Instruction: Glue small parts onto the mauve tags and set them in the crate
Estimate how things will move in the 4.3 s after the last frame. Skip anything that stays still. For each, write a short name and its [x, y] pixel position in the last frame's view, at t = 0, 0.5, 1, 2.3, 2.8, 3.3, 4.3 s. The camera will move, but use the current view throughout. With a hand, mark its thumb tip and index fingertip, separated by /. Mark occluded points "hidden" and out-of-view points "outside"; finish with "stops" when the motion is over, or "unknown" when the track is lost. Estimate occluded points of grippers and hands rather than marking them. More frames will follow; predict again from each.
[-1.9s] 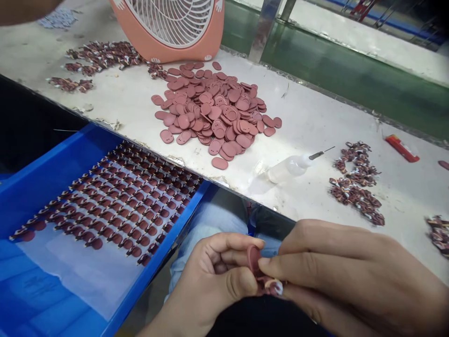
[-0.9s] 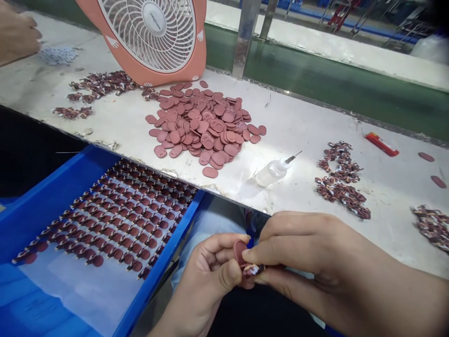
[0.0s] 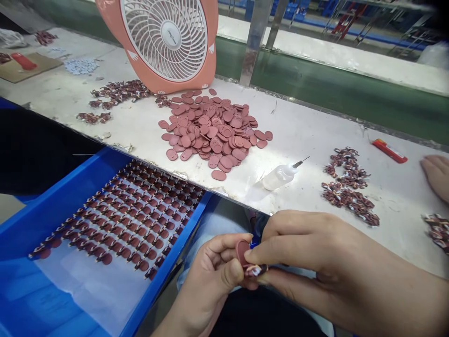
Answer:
mauve oval tag: [243, 253] [226, 251] [215, 236] [108, 271] [112, 268] [111, 267] [105, 261]
small brown and white part: [254, 271] [233, 261] [218, 248] [97, 276] [102, 272] [101, 270] [98, 259]
mauve oval tag: [219, 175] [219, 175] [219, 175] [219, 175] [219, 175] [219, 175] [234, 234]
glue bottle with needle tip: [279, 177] [279, 177] [279, 177] [279, 177] [279, 177] [279, 177] [264, 221]
left hand: [246, 261]/[247, 240] [224, 255]/[235, 239] [205, 240]/[221, 223] [109, 268]/[107, 271] [112, 265]/[107, 268] [117, 244]/[111, 238] [233, 231]/[236, 227]
right hand: [261, 270]/[245, 277] [248, 266]/[232, 250] [236, 247]/[224, 243] unknown

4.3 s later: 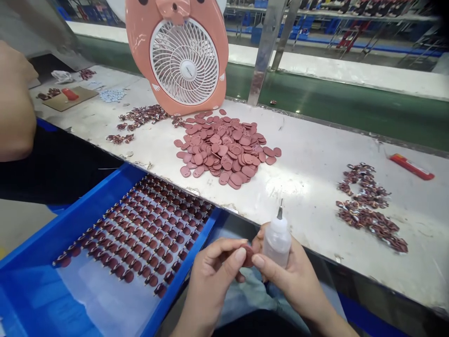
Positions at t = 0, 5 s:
glue bottle with needle tip: [277, 242] [289, 189]
right hand: [251, 253]/[258, 240] [404, 238]/[411, 250]

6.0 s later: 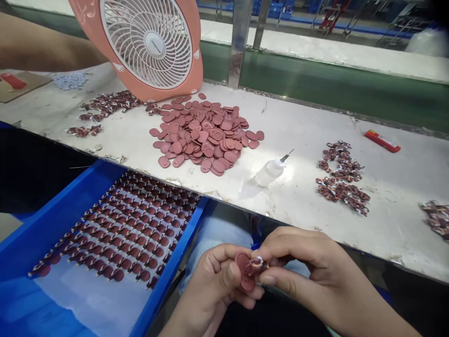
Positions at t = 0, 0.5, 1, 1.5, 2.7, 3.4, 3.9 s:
mauve oval tag: [244, 270] [241, 265] [243, 262] [240, 255] [237, 283] [231, 253] [231, 257]
small brown and white part: [257, 265] [252, 268] [252, 264] [249, 256] [256, 314] [241, 266] [240, 268]
left hand: [241, 264]/[252, 262] [236, 255]/[247, 258] [240, 250]/[249, 254] [237, 243]/[244, 251] unknown
right hand: [259, 276]/[251, 266] [254, 281]/[250, 278] [257, 273]/[250, 272] [256, 263]/[251, 264] outside/[244, 305] [249, 269]/[238, 272] [247, 272]/[238, 277]

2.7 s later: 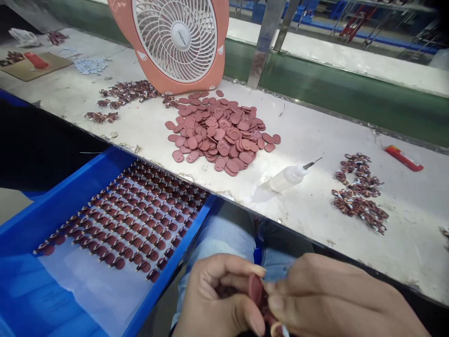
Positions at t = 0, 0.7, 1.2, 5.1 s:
mauve oval tag: [255, 289] [249, 257] [248, 262] hidden
small brown and white part: [276, 326] [255, 268] [253, 261] hidden
right hand: outside/[263, 314] [267, 276]/[258, 278] [266, 280]/[258, 284] [315, 92]/[317, 91]

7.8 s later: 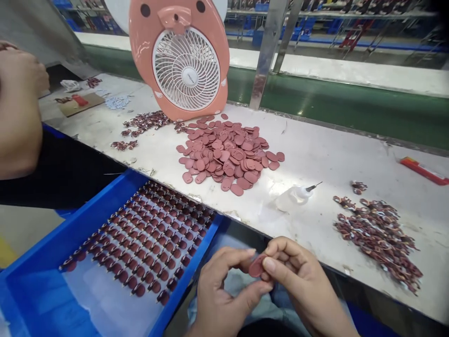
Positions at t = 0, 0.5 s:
mauve oval tag: [257, 266] [250, 278]
left hand: [264, 281]/[257, 256] [261, 298]/[254, 262]

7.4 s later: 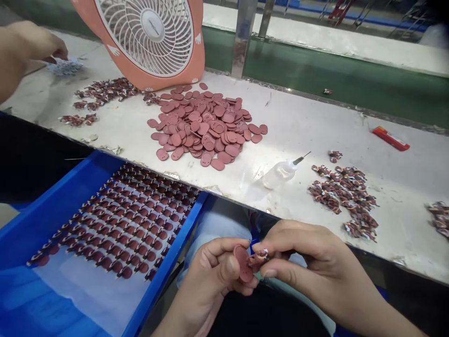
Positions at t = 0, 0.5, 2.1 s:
small brown and white part: [259, 257] [249, 262] [252, 279]
left hand: [239, 254]/[246, 247] [235, 254]/[245, 246] [241, 266]/[248, 250]
right hand: [260, 269]/[255, 257] [257, 273]/[250, 273] [257, 289]/[247, 288]

